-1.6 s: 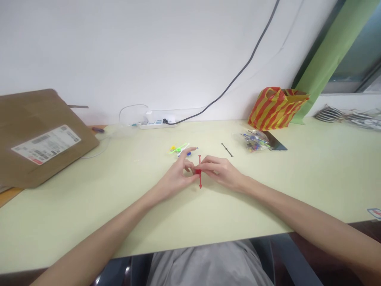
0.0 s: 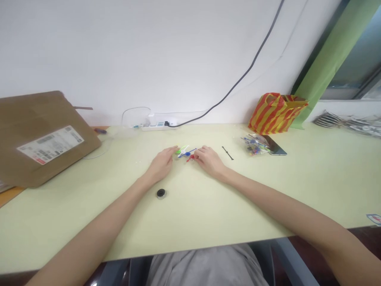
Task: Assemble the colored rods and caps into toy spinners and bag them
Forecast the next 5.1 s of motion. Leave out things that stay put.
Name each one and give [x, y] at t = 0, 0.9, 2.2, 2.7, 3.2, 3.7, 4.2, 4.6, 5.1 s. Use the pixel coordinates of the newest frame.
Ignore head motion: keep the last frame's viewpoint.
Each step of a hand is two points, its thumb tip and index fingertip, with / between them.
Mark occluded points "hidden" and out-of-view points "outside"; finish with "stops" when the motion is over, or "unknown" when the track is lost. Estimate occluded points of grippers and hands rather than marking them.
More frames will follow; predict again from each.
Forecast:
black round cap: [161, 193] [166, 189] hidden [209, 169] [205, 173] stops
black arrow rod: [227, 153] [227, 153] [217, 153] [209, 153] [207, 157] [207, 170] stops
left hand: [171, 156]/[180, 149] [168, 157]/[180, 146] [209, 168]/[217, 157] [207, 172]/[210, 172] [208, 176]/[207, 175] [208, 177]/[206, 177] [206, 174]/[206, 174] [206, 172]/[206, 172] [203, 170]/[205, 172]
right hand: [195, 158]/[195, 160] [175, 202]/[166, 198] [223, 157]/[217, 151] [215, 154]/[213, 156] [209, 158]/[211, 158] [207, 172]/[207, 173] stops

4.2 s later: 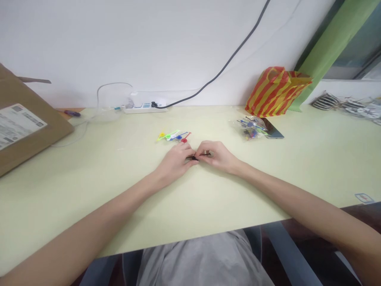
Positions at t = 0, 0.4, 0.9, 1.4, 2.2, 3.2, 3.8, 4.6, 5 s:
black round cap: [194, 158] [194, 157] [196, 158] [194, 157] [193, 155] [197, 150] [194, 148] stops
black arrow rod: [196, 156] [196, 155] [196, 156] [196, 155] [193, 154] [197, 149] stops
left hand: [198, 161]/[198, 161] [197, 159]/[198, 159] [194, 158]/[197, 159] [194, 158]/[196, 157] [190, 157]/[193, 162] [186, 151]/[193, 152] [167, 144]/[179, 141] [167, 148]/[182, 142] [152, 139]/[165, 132]
right hand: [198, 158]/[197, 161] [199, 156]/[195, 160] [199, 157]/[195, 160] [199, 156]/[194, 159] [198, 154]/[193, 158] [205, 143]/[196, 144] [200, 150]/[191, 148] [205, 152]/[190, 147] [206, 150]/[192, 141]

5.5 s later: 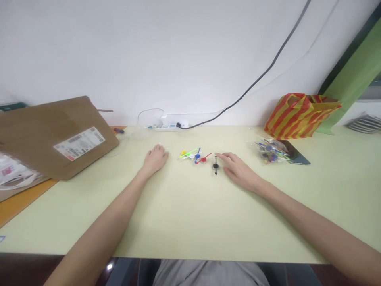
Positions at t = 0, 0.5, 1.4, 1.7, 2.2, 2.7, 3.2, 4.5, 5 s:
black round cap: [215, 166] [215, 166] [215, 166] [215, 166] [223, 159] [215, 164] [217, 163] [214, 166] hidden
black arrow rod: [216, 165] [216, 165] [216, 165] [216, 165] [221, 158] [213, 163] [216, 161] [215, 164] [215, 167]
clear plastic bag: [154, 159] [176, 155] [189, 159] [189, 159] [190, 161] [197, 164] [207, 166] [214, 172] [215, 174]
left hand: [167, 153]/[165, 149] [179, 146]/[183, 147] [192, 154]/[198, 155] [190, 153]/[194, 158] [192, 154]/[192, 160] [201, 160]/[204, 162] [202, 161]/[207, 161] [211, 169]/[216, 164] [215, 171]/[215, 168]
right hand: [227, 169]/[216, 155] [228, 162]/[220, 149] [228, 164]/[216, 159] [224, 164]/[215, 161] [227, 158]/[224, 160] [221, 163]/[216, 164] [223, 162]/[218, 163] [226, 167]/[224, 170] [224, 169]/[221, 172]

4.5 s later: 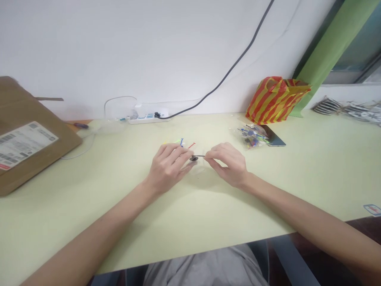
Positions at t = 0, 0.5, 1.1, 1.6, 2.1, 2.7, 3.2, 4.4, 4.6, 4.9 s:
red toy spinner: [189, 148] [189, 148] [189, 148] [189, 148] [189, 148] [189, 148] [189, 148] [189, 148] [189, 148] [199, 151]
black round cap: [194, 158] hidden hidden [192, 157] [202, 148] [225, 174] [214, 184] hidden hidden hidden
black arrow rod: [195, 156] [196, 159] [195, 160] [195, 155] [204, 145] [223, 172] [212, 178] [177, 163] [179, 167] [182, 171]
clear plastic bag: [195, 164] [196, 167] [197, 168] [196, 160] [204, 148] [219, 163] [216, 168] [191, 168] [192, 171] [197, 176]
left hand: [193, 161]/[197, 155] [197, 163]/[197, 161] [196, 162]/[197, 160] [193, 160]/[194, 155] [185, 156]/[187, 151] [216, 190]/[220, 163] [222, 207]/[227, 162] [181, 180]/[189, 151] [185, 187]/[192, 155] [187, 182]/[194, 161]
right hand: [208, 157]/[206, 162] [206, 160]/[203, 164] [207, 164]/[199, 161] [210, 158]/[207, 162] [226, 147]/[227, 149] [242, 148]/[240, 151] [238, 153]/[240, 148] [207, 153]/[202, 153] [199, 155]/[199, 150] [203, 151]/[203, 155]

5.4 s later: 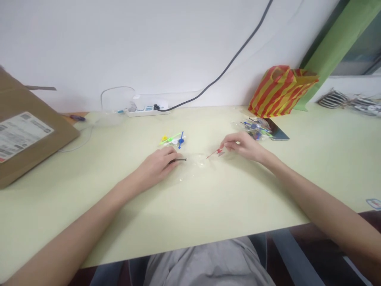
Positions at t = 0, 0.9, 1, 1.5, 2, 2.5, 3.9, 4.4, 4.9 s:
red toy spinner: [219, 150] [192, 161] [194, 161] [194, 161] [192, 176] [184, 182] stops
black arrow rod: [177, 160] [183, 163] [183, 163] [183, 159] [189, 163] [188, 166] [182, 166] stops
clear plastic bag: [190, 167] [189, 173] [190, 173] [191, 170] [194, 174] [191, 177] [192, 174] [193, 168] [196, 174]
blue toy spinner: [181, 141] [181, 141] [181, 141] [181, 141] [181, 141] [181, 141] [191, 143] [216, 150] [206, 160]
left hand: [180, 162]/[186, 160] [185, 165]/[195, 158] [186, 167]/[195, 159] [184, 161]/[192, 157] [186, 165]/[194, 161] [186, 164]/[194, 159] [184, 171]/[189, 169] [182, 167]/[191, 161] [189, 173]/[196, 156]
right hand: [225, 145]/[220, 151] [204, 156]/[209, 156] [204, 155]/[210, 156] [206, 157]/[207, 158] [204, 169]/[200, 169] [203, 173]/[198, 175] [197, 140]/[196, 142] [222, 147]/[220, 151] [211, 157]/[210, 158]

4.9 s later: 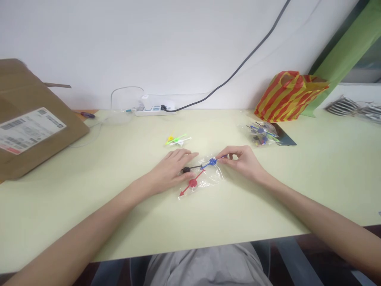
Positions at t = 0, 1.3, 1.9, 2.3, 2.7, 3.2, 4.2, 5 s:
blue toy spinner: [213, 162] [201, 176] [195, 178] [194, 180] hidden hidden [191, 172] [191, 172]
white toy spinner: [181, 142] [181, 142] [181, 142] [181, 142] [180, 142] [178, 142] [186, 135] [217, 150]
left hand: [195, 174]/[201, 157] [199, 170]/[207, 167] [199, 169]/[206, 164] [207, 195]/[212, 160] [200, 189]/[210, 175] [197, 184]/[207, 171] [198, 185]/[209, 165] [196, 184]/[198, 153]
right hand: [217, 159]/[216, 160] [211, 170]/[213, 168] [211, 172]/[205, 173] [220, 150]/[216, 144] [191, 140]/[189, 138] [189, 142]/[191, 142] [194, 141]/[196, 141] [226, 144]/[224, 146]

